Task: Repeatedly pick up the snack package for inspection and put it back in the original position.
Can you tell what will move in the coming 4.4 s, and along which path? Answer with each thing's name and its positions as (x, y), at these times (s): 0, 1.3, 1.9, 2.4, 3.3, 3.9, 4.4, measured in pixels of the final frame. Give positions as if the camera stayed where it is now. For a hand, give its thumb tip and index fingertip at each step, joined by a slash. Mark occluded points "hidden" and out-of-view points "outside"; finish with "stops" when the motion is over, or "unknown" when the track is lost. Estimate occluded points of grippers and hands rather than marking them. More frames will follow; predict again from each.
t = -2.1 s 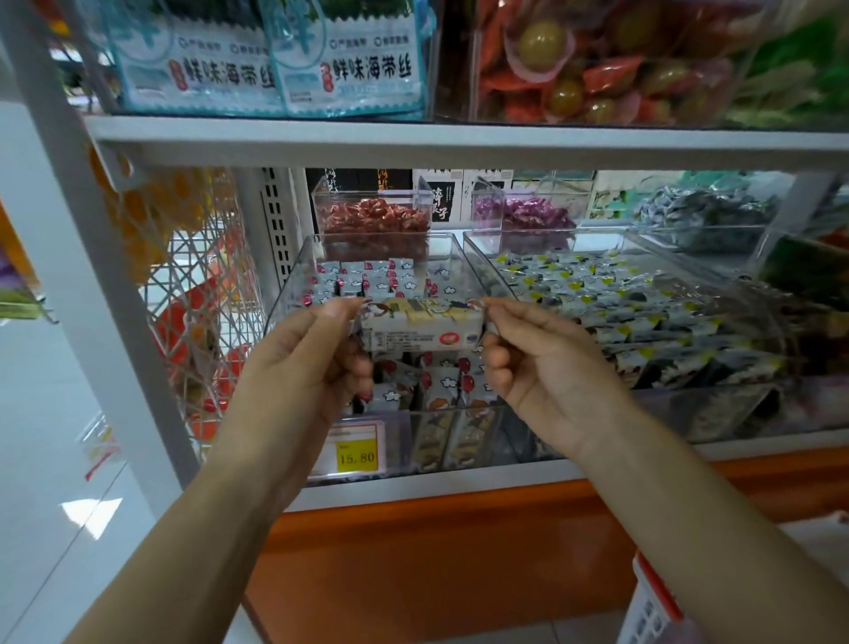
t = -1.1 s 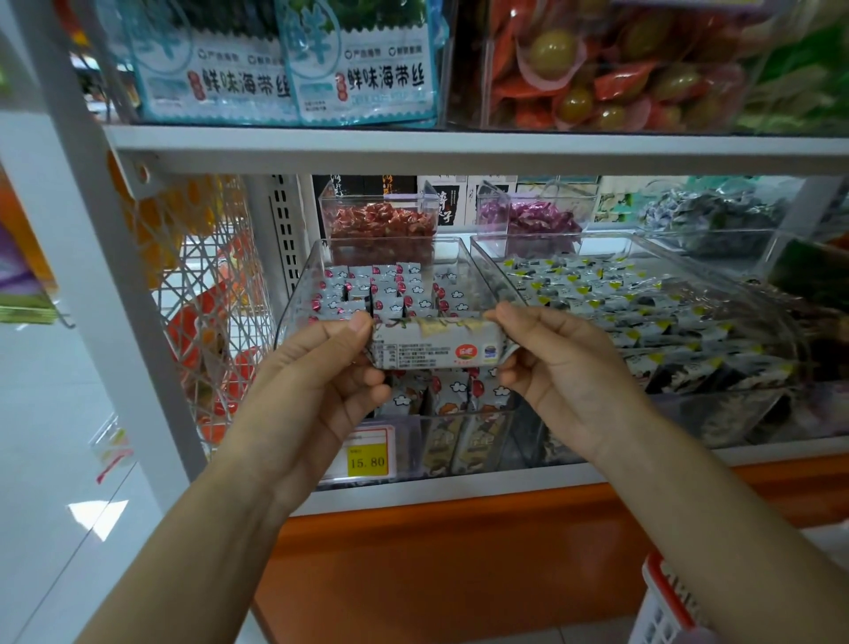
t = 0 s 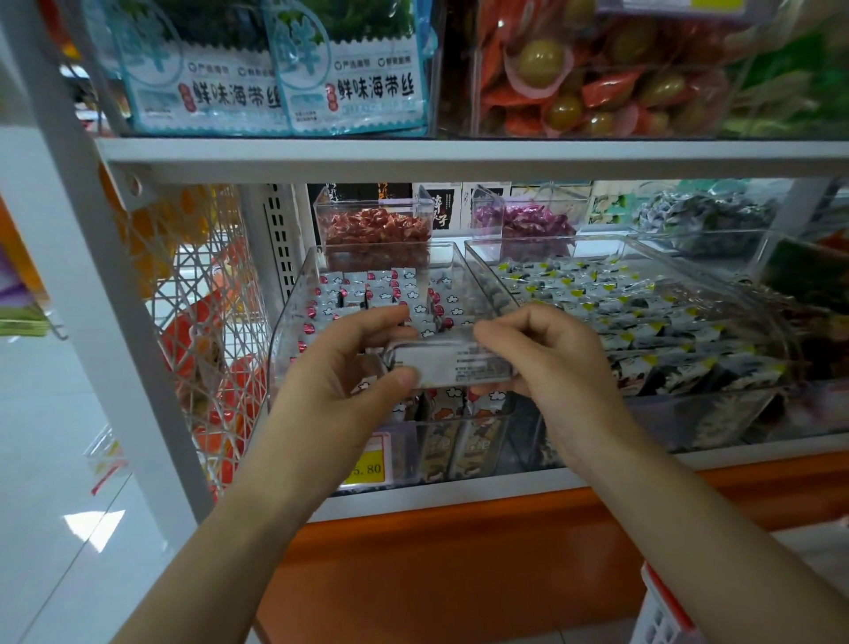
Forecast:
cartoon-printed snack bar packet: (448, 360) (363, 268) hidden hidden hidden hidden hidden
cartoon-printed snack bar packet: hidden hidden hidden (378, 246) (415, 336) (414, 329) (398, 331)
left hand: (410, 367)/(417, 306) (346, 342)/(311, 290) (347, 339)/(311, 283) (333, 333)/(311, 287) (340, 329)/(335, 302) (357, 333)/(363, 310) (326, 321)/(336, 322)
right hand: (471, 331)/(478, 347) (347, 272)/(357, 261) (348, 281)/(353, 280) (411, 211)/(410, 212) (486, 316)/(477, 320) (482, 314)/(467, 318) (475, 326)/(481, 347)

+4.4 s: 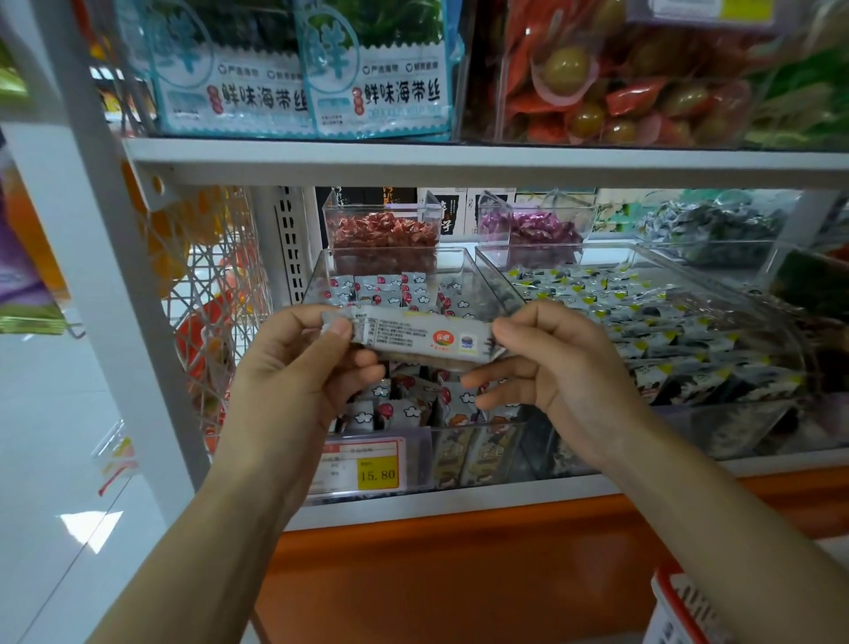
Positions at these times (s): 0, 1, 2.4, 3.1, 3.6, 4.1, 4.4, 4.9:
cartoon-printed snack bar packet: (418, 336) (439, 341) (433, 334) (370, 267) hidden hidden hidden hidden
cartoon-printed snack bar packet: hidden hidden hidden hidden hidden (368, 261) (394, 244) (449, 337)
left hand: (345, 325)/(356, 325) (382, 339)/(404, 309) (381, 330)/(383, 292) (347, 335)/(325, 292) (351, 337)/(331, 296) (353, 336)/(335, 298) (342, 322)/(321, 276) (380, 325)/(401, 337)
right hand: (496, 332)/(501, 353) (500, 329)/(489, 290) (465, 356)/(466, 298) (370, 250)/(374, 231) (372, 259)/(367, 259) (367, 241)/(369, 245) (431, 208)/(430, 213) (509, 310)/(505, 325)

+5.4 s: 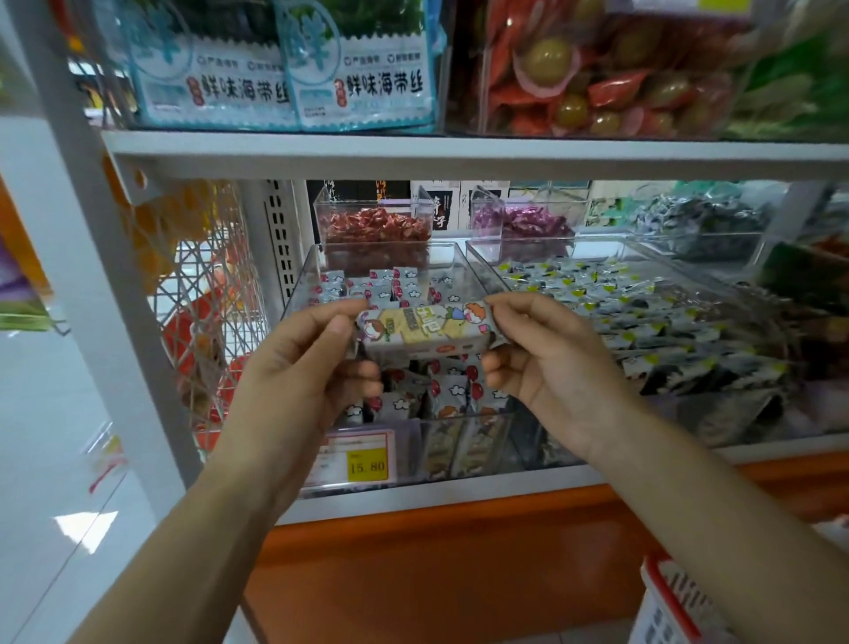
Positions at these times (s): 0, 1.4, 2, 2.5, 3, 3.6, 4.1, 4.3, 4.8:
cartoon-printed snack bar packet: (424, 331) (429, 327) (439, 345) (473, 359) (430, 329) (391, 238) (411, 231) (408, 233) (367, 248)
left hand: (353, 323)/(373, 307) (355, 330)/(366, 309) (398, 346)/(397, 315) (435, 374)/(468, 311) (375, 324)/(379, 275) (364, 309)/(339, 269) (416, 280)/(381, 273) (415, 281)/(381, 272) (408, 303)/(370, 280)
right hand: (491, 311)/(478, 306) (492, 316)/(485, 304) (470, 322)/(476, 310) (473, 317)/(474, 341) (467, 339)/(464, 294) (400, 217)/(417, 207) (420, 211)/(440, 214) (419, 211)/(437, 212) (367, 231)/(374, 216)

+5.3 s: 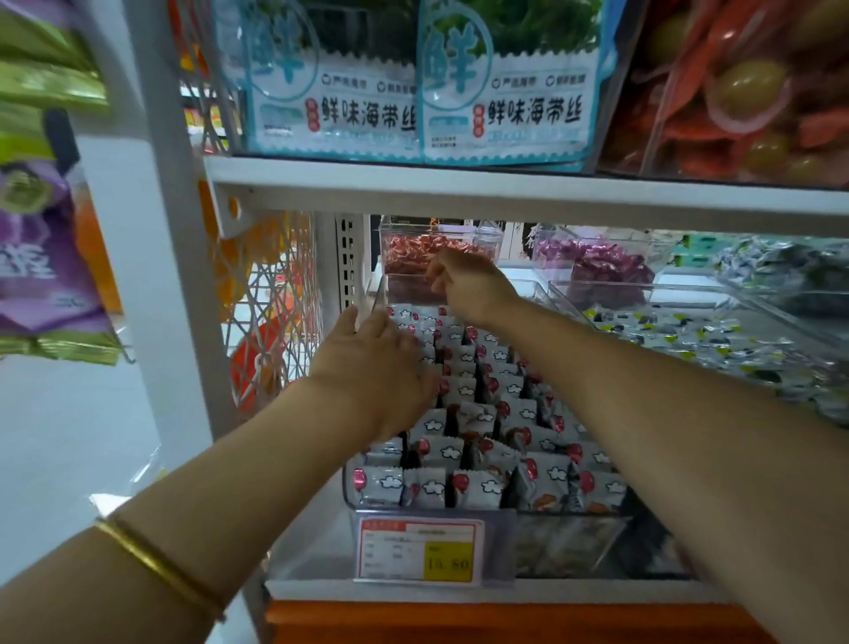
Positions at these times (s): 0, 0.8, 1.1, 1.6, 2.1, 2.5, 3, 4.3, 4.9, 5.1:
cartoon-printed snack bar packet: (478, 489) (478, 489) (478, 489) (478, 489) (526, 429) (573, 424) (546, 425) (603, 480) (596, 482) (583, 482)
left hand: (438, 360)/(418, 318) (460, 488)/(442, 407) (451, 509)/(441, 408) (447, 508)/(444, 395) (456, 484)/(442, 396) (499, 440)/(515, 416) (441, 401)/(479, 439) (540, 470)/(562, 438) (555, 474)/(545, 445) (529, 466)/(525, 408)
right hand: (449, 283)/(434, 280) (488, 440)/(482, 406) (466, 405)/(465, 401) (463, 453)/(469, 454) (579, 357)/(571, 364) (661, 380)/(644, 396) (648, 419)/(612, 413) (626, 412)/(623, 459) (609, 419)/(592, 454) (635, 435)/(600, 471)

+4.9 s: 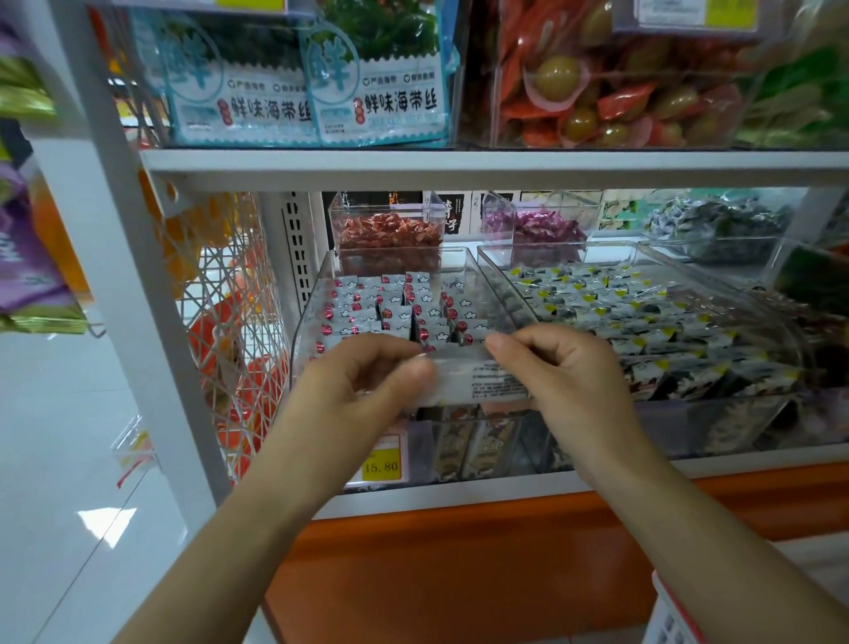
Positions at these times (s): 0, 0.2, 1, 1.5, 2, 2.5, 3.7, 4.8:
cartoon-printed snack bar packet: (467, 376) (458, 377) (476, 355) (413, 391) (400, 405) stops
cartoon-printed snack bar packet: hidden hidden hidden hidden hidden (402, 359) (441, 337) (439, 332)
left hand: (428, 367)/(434, 357) (418, 369)/(423, 334) (401, 384)/(407, 377) (387, 354)/(404, 348) (350, 345)/(373, 330) (350, 338)/(376, 322) (370, 334)/(382, 333) (370, 334)/(380, 336)
right hand: (487, 337)/(481, 367) (500, 343)/(482, 376) (497, 328)/(501, 312) (386, 401)/(400, 358) (413, 359)/(387, 360) (399, 334)/(401, 342) (499, 316)/(507, 329) (499, 312)/(481, 317)

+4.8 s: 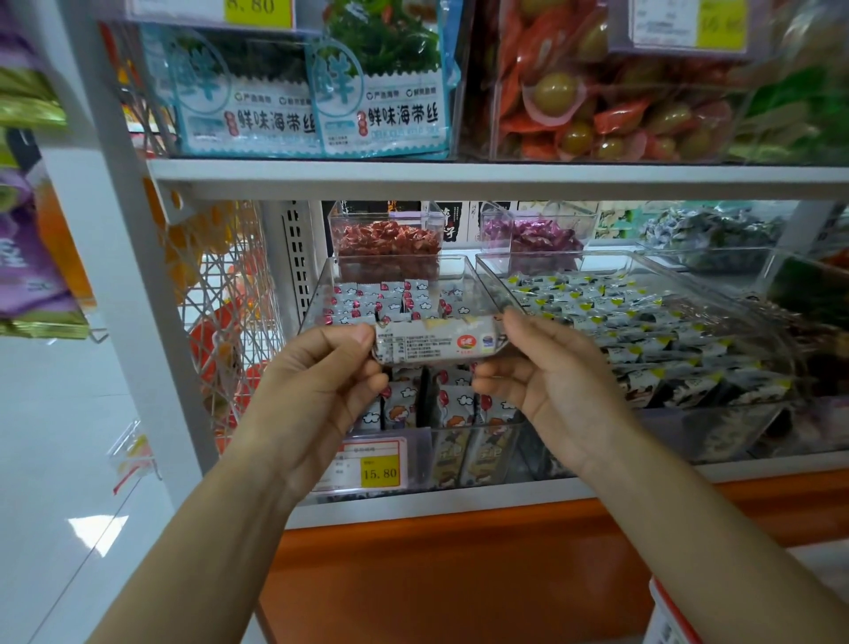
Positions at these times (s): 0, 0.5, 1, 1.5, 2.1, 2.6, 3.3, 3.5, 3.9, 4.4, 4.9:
cartoon-printed snack bar packet: (439, 340) (435, 347) (461, 361) (466, 328) (415, 371) (398, 387) (402, 391) (402, 391) (402, 391) hidden hidden
cartoon-printed snack bar packet: hidden hidden hidden hidden hidden hidden (410, 353) (430, 318) (434, 343) (451, 346) (444, 341)
left hand: (371, 341)/(381, 344) (385, 344)/(413, 334) (428, 379)/(437, 306) (396, 353)/(381, 306) (391, 411)/(389, 413) (377, 396)/(379, 387) (359, 363)/(370, 341) (375, 348)/(373, 307) (371, 337)/(386, 321) (387, 350)/(400, 345) (373, 340)/(387, 328)
right hand: (498, 320)/(480, 325) (491, 337)/(467, 296) (476, 336)/(476, 346) (492, 321)/(497, 291) (397, 366)/(402, 321) (429, 368)/(392, 364) (405, 319)/(413, 322) (461, 261)/(467, 274) (492, 326)/(485, 305) (514, 307)/(503, 326) (511, 308)/(503, 324)

